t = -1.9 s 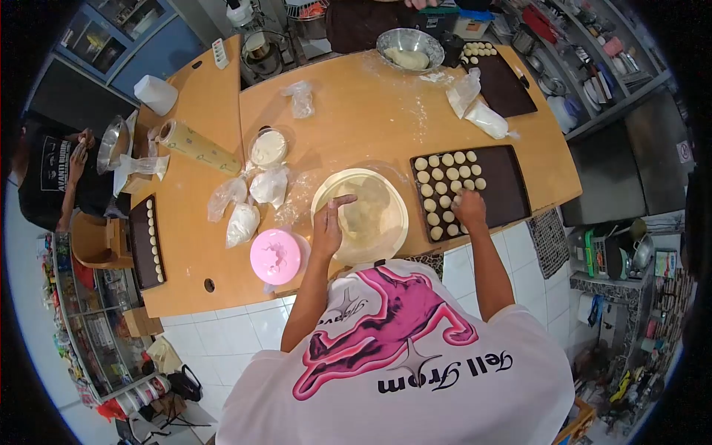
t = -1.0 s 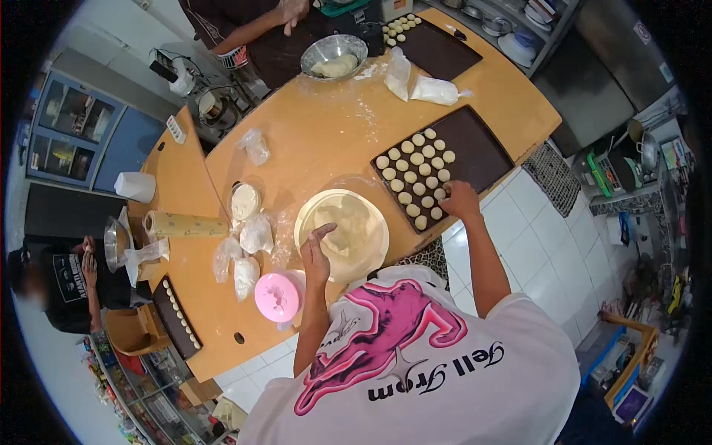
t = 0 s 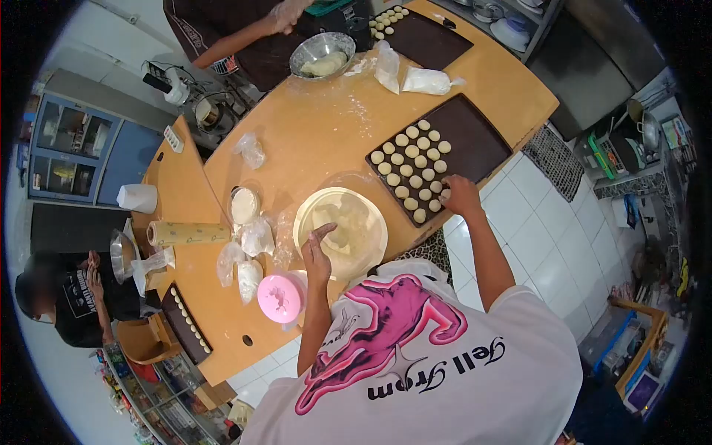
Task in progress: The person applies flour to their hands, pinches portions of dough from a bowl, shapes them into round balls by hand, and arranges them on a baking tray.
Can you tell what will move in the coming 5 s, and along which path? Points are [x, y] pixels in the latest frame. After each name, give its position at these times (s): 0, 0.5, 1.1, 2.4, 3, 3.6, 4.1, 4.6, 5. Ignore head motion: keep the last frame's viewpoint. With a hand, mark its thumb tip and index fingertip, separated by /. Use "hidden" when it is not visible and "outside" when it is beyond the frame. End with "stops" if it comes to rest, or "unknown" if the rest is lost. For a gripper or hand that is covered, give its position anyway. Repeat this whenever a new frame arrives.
large lump of dough: [324, 219] [324, 219] [324, 219] [316, 233] [319, 230] [329, 223] [325, 220] [333, 222] [331, 229]
left hand: [309, 232]/[332, 227] [309, 232]/[333, 227] [322, 232]/[322, 230] [334, 240]/[317, 234] [338, 231]/[313, 226] [350, 211]/[333, 204] [342, 210]/[338, 207] [345, 205]/[342, 210] [343, 210]/[345, 225]
right hand: [442, 198]/[445, 183] [445, 203]/[445, 189] [391, 214]/[388, 201] [415, 190]/[417, 174] [353, 227]/[340, 208] [349, 244]/[336, 225] [346, 250]/[329, 225] [357, 248]/[341, 225] [357, 252]/[340, 234]

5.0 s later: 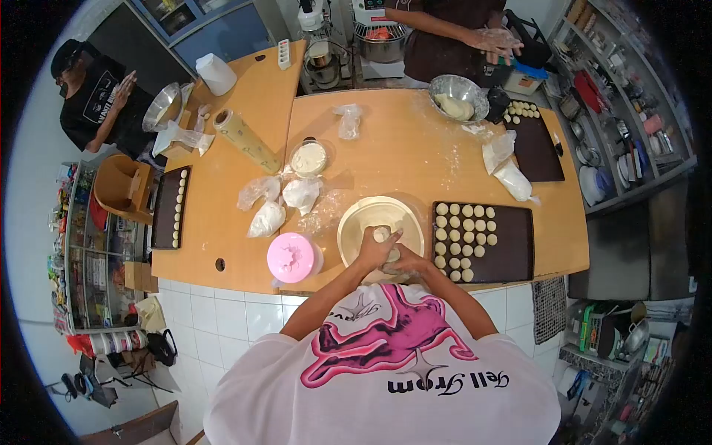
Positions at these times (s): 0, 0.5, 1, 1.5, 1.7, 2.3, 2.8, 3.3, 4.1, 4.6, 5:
large lump of dough: [385, 240] [383, 237] [381, 236] [382, 234] [382, 235] [374, 232] [383, 232] [385, 237] [374, 228] [380, 228] [377, 222]
small round dough ball: hidden hidden hidden hidden hidden hidden hidden [396, 238] [406, 227] [402, 238] [398, 251]
left hand: [400, 232]/[392, 244] [400, 225]/[393, 237] [395, 222]/[389, 239] [395, 216]/[395, 231] [397, 225]/[391, 237] [386, 232]/[384, 238] [390, 243]/[389, 234] [387, 249]/[386, 240] [381, 236]/[383, 224] [390, 240]/[388, 219] [384, 252]/[380, 239]
right hand: [381, 269]/[376, 245] [381, 264]/[377, 251] [382, 265]/[376, 246] [382, 263]/[377, 243] [380, 262]/[376, 240] [388, 243]/[387, 217] [389, 241]/[389, 223] [394, 246]/[390, 232] [405, 227]/[405, 218] [397, 228]/[391, 237] [397, 252]/[394, 243]

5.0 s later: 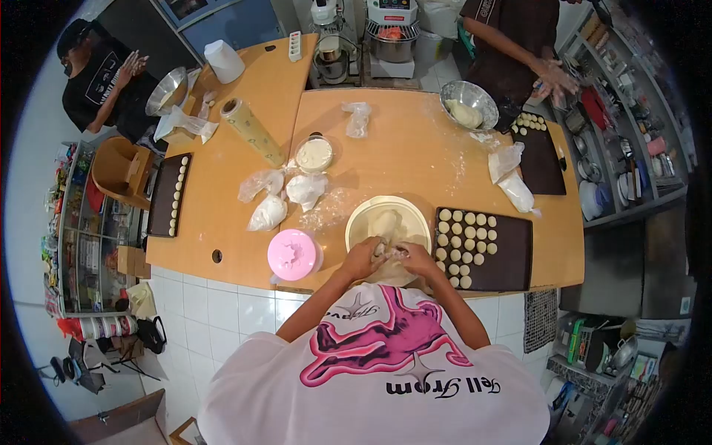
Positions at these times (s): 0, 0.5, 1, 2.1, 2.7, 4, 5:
large lump of dough: [386, 226] [397, 256] stops
small round dough ball: [399, 254] hidden hidden hidden hidden hidden [404, 222]
left hand: [386, 255]/[383, 241] [374, 252]/[374, 241] [366, 205]/[395, 198] [381, 215]/[412, 204] [377, 220]/[410, 214] [378, 209]/[422, 200] [388, 211]/[407, 222]
right hand: [398, 256]/[396, 245] [383, 259]/[382, 252] [380, 241]/[374, 217] [391, 245]/[382, 223] [380, 271]/[370, 245] [377, 251]/[363, 223] [399, 227]/[395, 207]

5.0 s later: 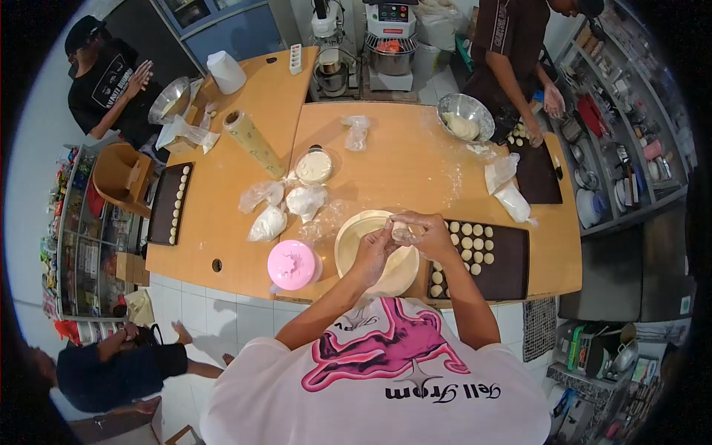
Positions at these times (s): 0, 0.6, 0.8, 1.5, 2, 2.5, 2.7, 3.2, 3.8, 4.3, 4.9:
small round dough ball: [400, 233] [397, 228] [396, 229] [392, 233] [395, 235] [393, 237] [393, 240] [395, 228] [382, 227] [389, 228] [393, 228]
left hand: [385, 222]/[404, 233] [395, 228]/[404, 235] [395, 230]/[403, 236] [394, 229]/[399, 236] [394, 231]/[401, 236] [396, 239]/[400, 242] [397, 248]/[398, 247] [384, 224]/[394, 227] [374, 219]/[385, 223] [381, 221]/[393, 226] [381, 220]/[391, 211]
right hand: [396, 238]/[392, 218] [398, 229]/[395, 217] [398, 228]/[395, 219] [402, 228]/[397, 225] [400, 228]/[396, 229] [398, 231]/[395, 231] [399, 235]/[399, 238] [402, 229]/[406, 220] [380, 257]/[388, 224] [389, 235]/[387, 236] [401, 230]/[395, 240]

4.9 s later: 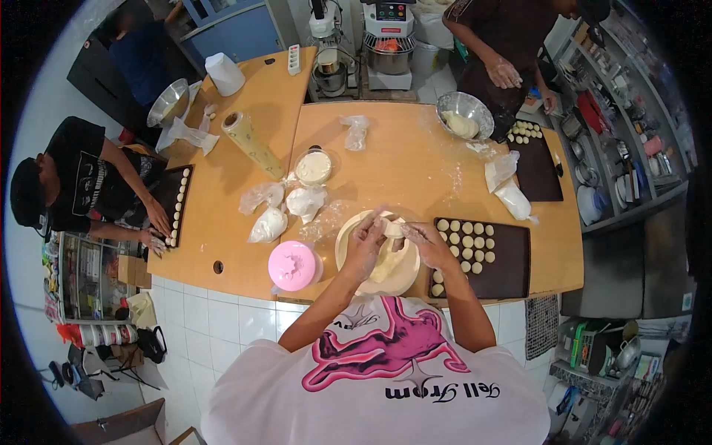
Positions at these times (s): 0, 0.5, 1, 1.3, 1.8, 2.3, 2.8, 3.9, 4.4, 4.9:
left hand: [381, 220]/[390, 211] [386, 226]/[386, 215] [373, 220]/[380, 213] [382, 224]/[400, 220] [351, 218]/[380, 202] [365, 228]/[399, 211] [368, 221]/[400, 206] [370, 211]/[413, 202] [367, 204]/[414, 194] [366, 204]/[414, 191]
right hand: [401, 230]/[395, 239] [397, 223]/[399, 214] [398, 235]/[401, 209] [396, 218]/[398, 189] [371, 277]/[362, 237] [371, 265]/[360, 236] [378, 263]/[363, 232] [376, 271]/[355, 245] [380, 274]/[353, 249] [372, 256]/[356, 222]

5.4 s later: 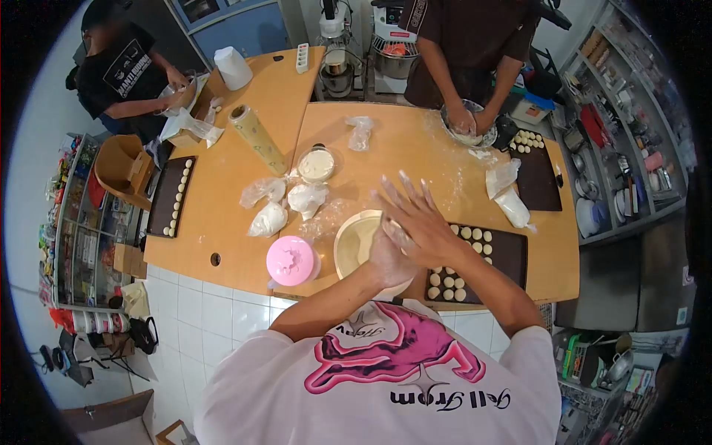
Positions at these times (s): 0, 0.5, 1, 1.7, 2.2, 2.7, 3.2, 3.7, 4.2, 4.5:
small round dough ball: hidden [405, 226] [398, 229] [407, 219] [399, 215] [402, 211] [397, 213] [402, 216] [390, 216] [390, 216]
left hand: [382, 204]/[423, 197] [393, 208]/[416, 206] [388, 207]/[416, 216] [394, 210]/[414, 215] [394, 217]/[406, 217] [383, 211]/[404, 208] [378, 207]/[400, 207] [385, 215]/[397, 206] [389, 214]/[395, 208] [378, 210]/[389, 203]
right hand: [382, 242]/[365, 206] [412, 193]/[414, 161] [404, 243]/[397, 217] [407, 229]/[405, 206] [401, 235]/[400, 204] [405, 222]/[404, 198] [405, 226]/[404, 201] [407, 219]/[408, 207] [397, 218]/[397, 206] [397, 221]/[397, 204]

